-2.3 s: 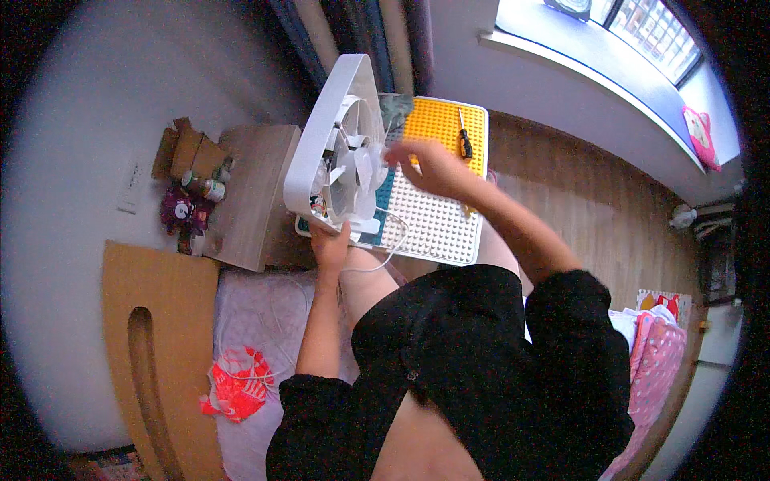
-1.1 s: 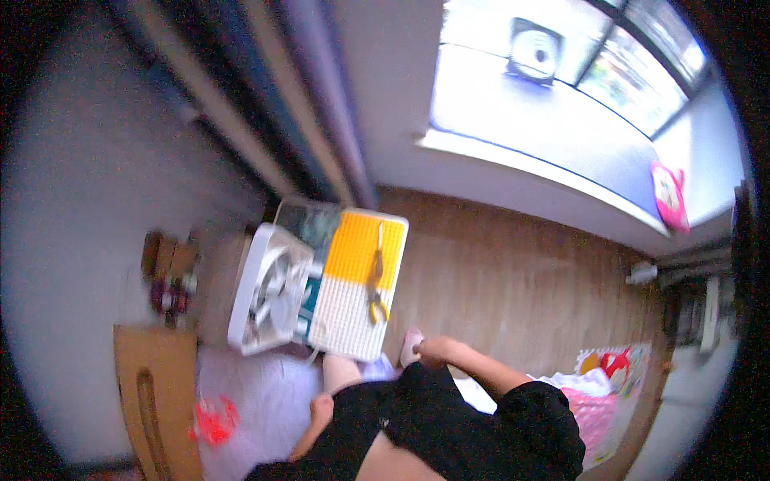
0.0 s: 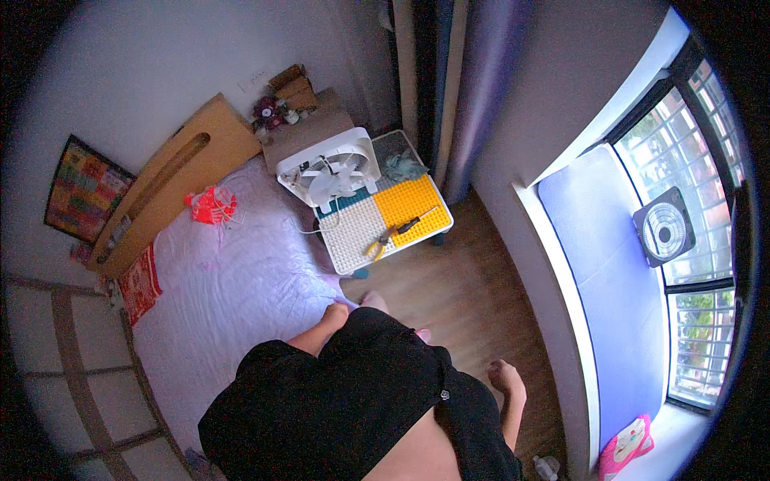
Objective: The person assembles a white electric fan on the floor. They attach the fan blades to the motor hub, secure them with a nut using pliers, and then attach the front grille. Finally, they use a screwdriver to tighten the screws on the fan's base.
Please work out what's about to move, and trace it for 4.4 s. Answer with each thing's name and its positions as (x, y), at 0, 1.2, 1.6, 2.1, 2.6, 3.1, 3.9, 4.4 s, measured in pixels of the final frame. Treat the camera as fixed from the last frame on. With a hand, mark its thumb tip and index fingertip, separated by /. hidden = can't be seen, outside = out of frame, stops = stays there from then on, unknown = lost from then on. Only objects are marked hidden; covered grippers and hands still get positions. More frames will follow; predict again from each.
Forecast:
gray fan grille cover: (664, 227) (664, 227) (662, 235) (658, 244) (630, 253) (464, 353) (360, 243) (347, 212)
left hand: (346, 310)/(346, 314) (458, 274)/(455, 277) (480, 306)/(479, 308) (488, 315)/(484, 316) (600, 292)/(603, 261) (437, 399)/(433, 397) (296, 265)/(294, 247) (291, 214)/(290, 205)
right hand: (490, 370)/(492, 362) (672, 252)/(673, 246) (681, 228)/(683, 224) (674, 242)/(673, 237) (660, 261)/(658, 253) (512, 338)/(496, 329) (405, 199)/(398, 193) (373, 182)/(376, 178)

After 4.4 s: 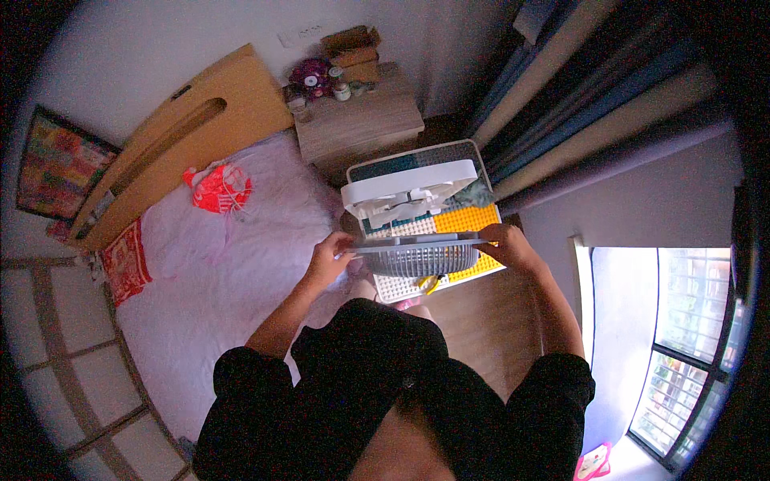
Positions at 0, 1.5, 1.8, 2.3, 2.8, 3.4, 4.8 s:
white box fan body: (407, 196) (407, 196) (407, 196) (407, 196) (405, 175) (409, 190) (397, 142)
gray fan grille cover: (419, 254) (403, 244) (406, 234) (410, 212) (411, 207) (413, 221) (395, 177)
left hand: (351, 253)/(350, 239) (354, 246)/(351, 236) (355, 235)/(349, 229) (366, 216)/(338, 177) (362, 213)/(341, 177) (337, 198)/(338, 164) (331, 154)/(345, 132)
right hand: (479, 247)/(480, 239) (454, 237)/(485, 224) (458, 224)/(488, 212) (459, 194)/(488, 179) (457, 193)/(484, 176) (470, 216)/(478, 207) (466, 159)/(470, 155)

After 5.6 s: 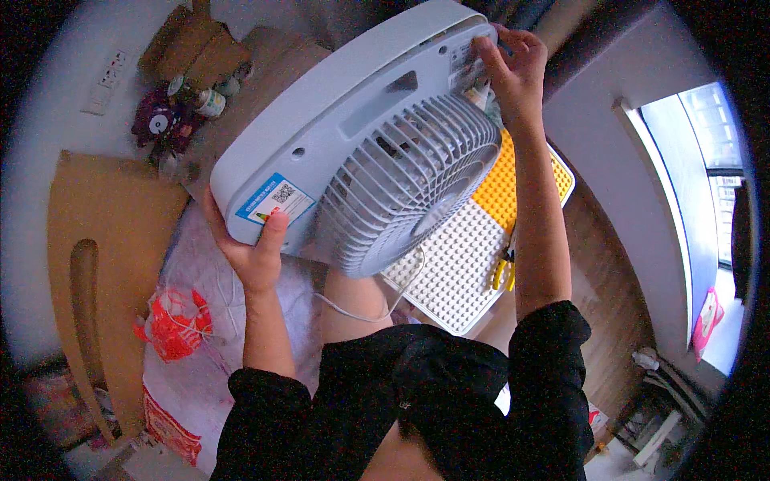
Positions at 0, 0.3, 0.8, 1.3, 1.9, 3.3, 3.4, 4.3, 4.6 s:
white box fan body: (355, 114) (356, 116) (346, 118) (386, 173) (406, 209) (423, 216) (425, 215) (421, 223) (420, 221)
gray fan grille cover: (387, 166) (390, 165) (363, 148) (390, 165) (409, 207) (425, 222) (426, 223) (420, 230) (420, 227)
left hand: (283, 212)/(217, 180) (282, 228)/(236, 204) (210, 140)/(206, 144) (328, 56)/(337, 68) (386, 111)/(387, 127) (316, 219)/(317, 199) stops
right hand: (483, 46)/(490, 27) (468, 46)/(466, 26) (454, 51)/(446, 52) (498, 129)/(476, 147) (496, 195)/(478, 208) (492, 282)/(489, 281) (493, 280)/(491, 279) (485, 285)/(482, 284) (486, 282)/(482, 282)

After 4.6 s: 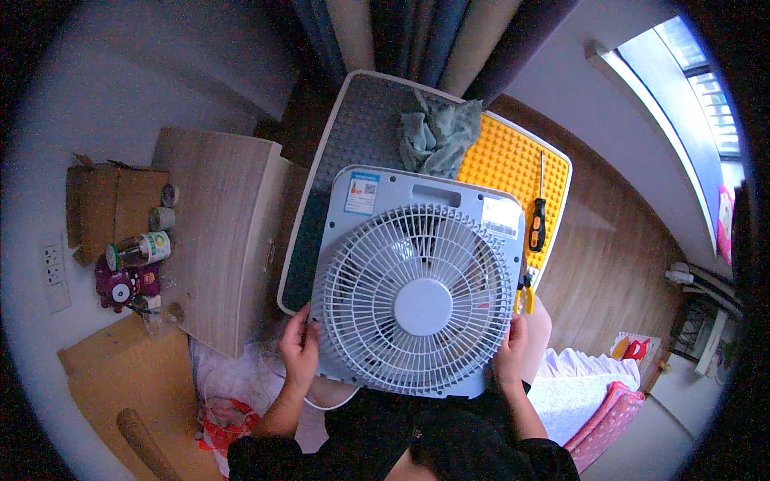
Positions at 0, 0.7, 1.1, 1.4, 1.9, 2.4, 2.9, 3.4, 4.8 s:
black and orange screwdriver: (539, 214) (539, 214) (539, 214) (539, 214) (539, 214) (539, 214) (539, 214) (539, 214) outside
left hand: (314, 325)/(307, 306) (322, 319)/(314, 301) (327, 332)/(324, 306) (319, 310)/(310, 286) (389, 369)/(389, 358) (405, 340)/(410, 327) (233, 314)/(230, 309) (193, 253)/(191, 249) (417, 440)/(429, 439)
right hand: (504, 320)/(500, 320) (499, 313)/(503, 318) (478, 343)/(470, 335) (464, 339)/(456, 337) (472, 314)/(462, 310) (476, 310)/(466, 305) (500, 298)/(482, 288) (524, 315)/(510, 316) outside/(535, 466)

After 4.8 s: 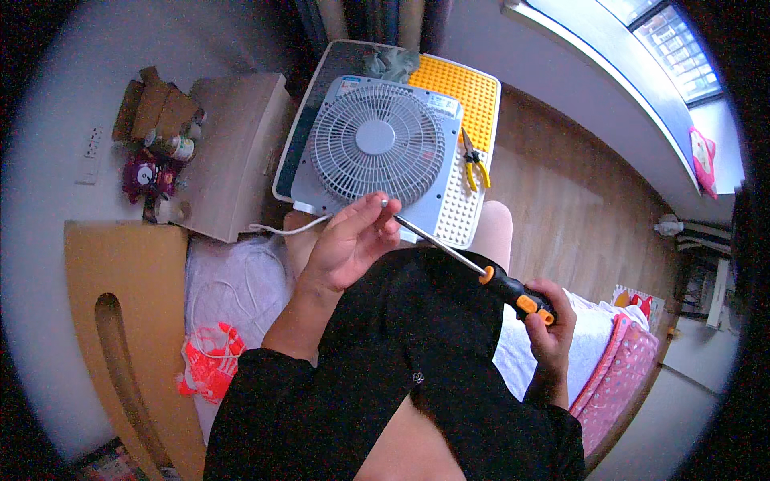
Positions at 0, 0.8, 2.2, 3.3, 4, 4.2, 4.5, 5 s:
black and orange screwdriver: (493, 278) (506, 309) (483, 276) (511, 220) (478, 227) (469, 223) (447, 211) (415, 202)
small silver screw: (385, 203) (407, 243) (433, 255) (464, 230) (426, 244) (414, 240) (396, 230) (382, 220)
left hand: (371, 198)/(382, 198) (395, 240)/(405, 236) (438, 260)/(444, 249) (388, 239)/(401, 243) (392, 240)/(386, 228) stops
right hand: (525, 313)/(528, 283) (531, 339)/(540, 308) (512, 282)/(498, 271) (540, 229)/(527, 223) (518, 227)/(511, 220) (510, 220)/(508, 212) (490, 211)/(495, 198) (454, 225)/(463, 196)

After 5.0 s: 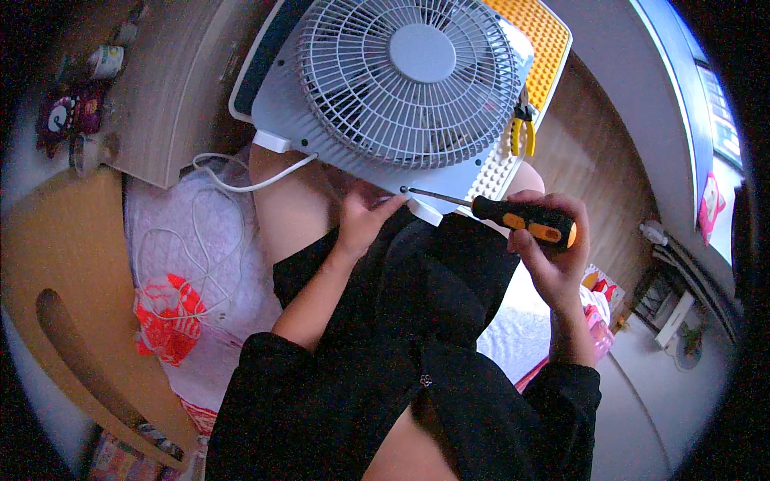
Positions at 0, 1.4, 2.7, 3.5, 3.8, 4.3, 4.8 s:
white box fan body: (399, 90) (401, 87) (406, 75) stops
black and orange screwdriver: (491, 209) (440, 224) (441, 195) (432, 206) (439, 215) (426, 192) (426, 191)
small silver screw: (404, 190) (389, 193) hidden hidden hidden hidden hidden
left hand: (402, 198)/(391, 178) (407, 197)/(393, 178) (401, 175)/(396, 167) (401, 174)/(388, 163) (395, 177)/(378, 168) (397, 184)/(403, 173) (402, 183)/(406, 172)
right hand: (515, 235)/(540, 200) (457, 262)/(452, 224) (472, 219)/(444, 188) (443, 220)/(443, 183) (459, 230)/(437, 200) (437, 198)/(437, 169) (453, 217)/(440, 196)

